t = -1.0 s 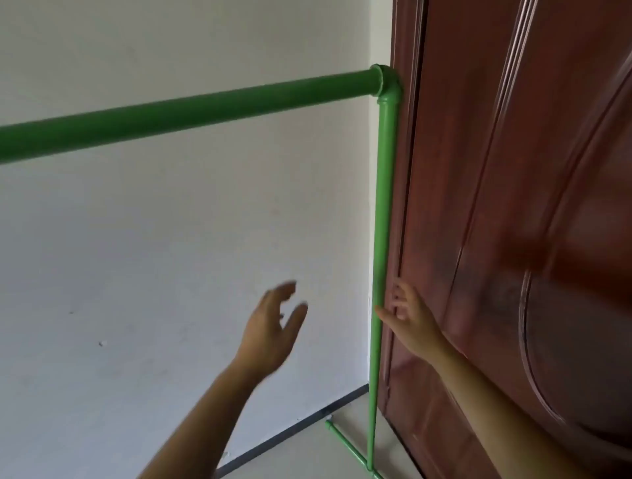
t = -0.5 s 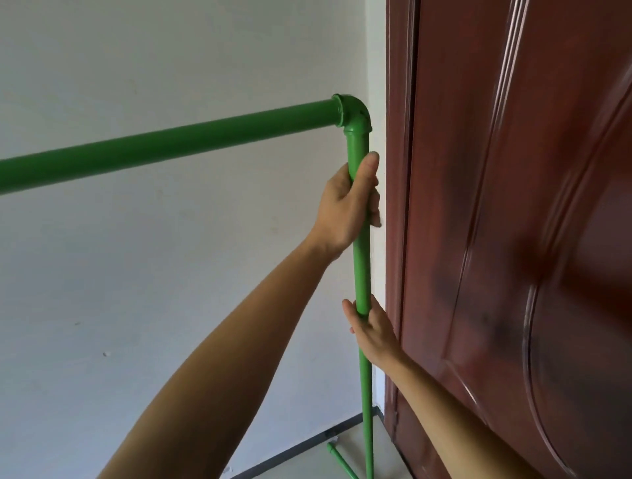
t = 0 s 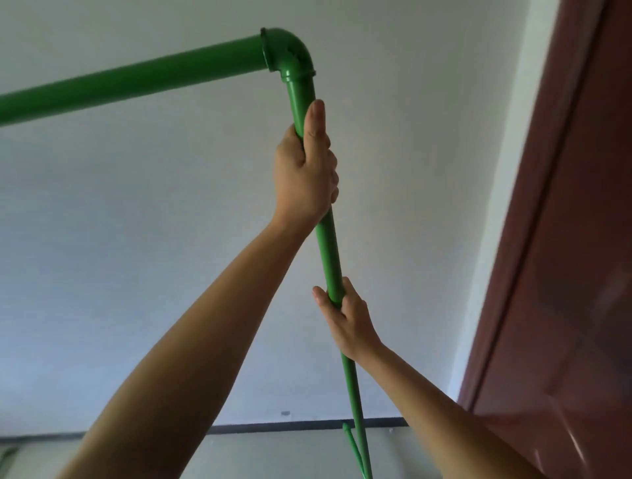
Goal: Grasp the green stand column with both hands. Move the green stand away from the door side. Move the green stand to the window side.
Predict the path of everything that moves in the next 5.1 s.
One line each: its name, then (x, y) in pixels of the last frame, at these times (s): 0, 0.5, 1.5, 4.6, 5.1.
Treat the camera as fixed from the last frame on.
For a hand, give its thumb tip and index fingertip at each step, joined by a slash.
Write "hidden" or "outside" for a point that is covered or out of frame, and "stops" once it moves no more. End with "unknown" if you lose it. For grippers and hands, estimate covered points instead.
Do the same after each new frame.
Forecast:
green pipe clothes stand: (327, 237) (158, 293) (22, 290) outside outside
left hand: (316, 105)/(324, 143) (71, 182)/(112, 213) outside unknown
right hand: (317, 290)/(335, 304) (160, 351)/(184, 355) (47, 357)/(74, 359) outside outside

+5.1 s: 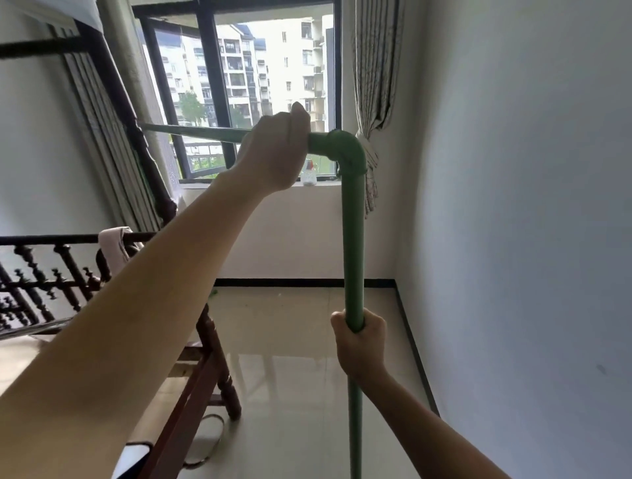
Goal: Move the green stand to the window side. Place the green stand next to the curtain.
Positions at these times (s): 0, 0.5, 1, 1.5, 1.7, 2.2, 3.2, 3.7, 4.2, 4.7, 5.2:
green pipe clothes stand: (354, 252) (373, 199) (394, 169) (383, 155) (382, 153) (379, 143) (372, 137) (374, 136) (372, 136) (365, 137) (366, 137)
left hand: (295, 116)/(290, 131) (344, 108)/(336, 120) (369, 107)/(367, 123) (368, 119)/(358, 121) (369, 118)/(357, 119) (369, 116)/(358, 116) (359, 116)/(355, 113) (361, 115)/(356, 112) (357, 120)/(355, 111) (350, 122)/(346, 111) (349, 122)/(347, 112)
right hand: (336, 315)/(344, 334) (360, 246)/(371, 258) (381, 208)/(391, 213) (374, 184)/(379, 193) (374, 180)/(379, 189) (373, 166)/(377, 172) (366, 149)/(368, 157) (366, 152)/(369, 159) (368, 158)/(368, 161) (361, 155)/(362, 160) (362, 155)/(363, 161)

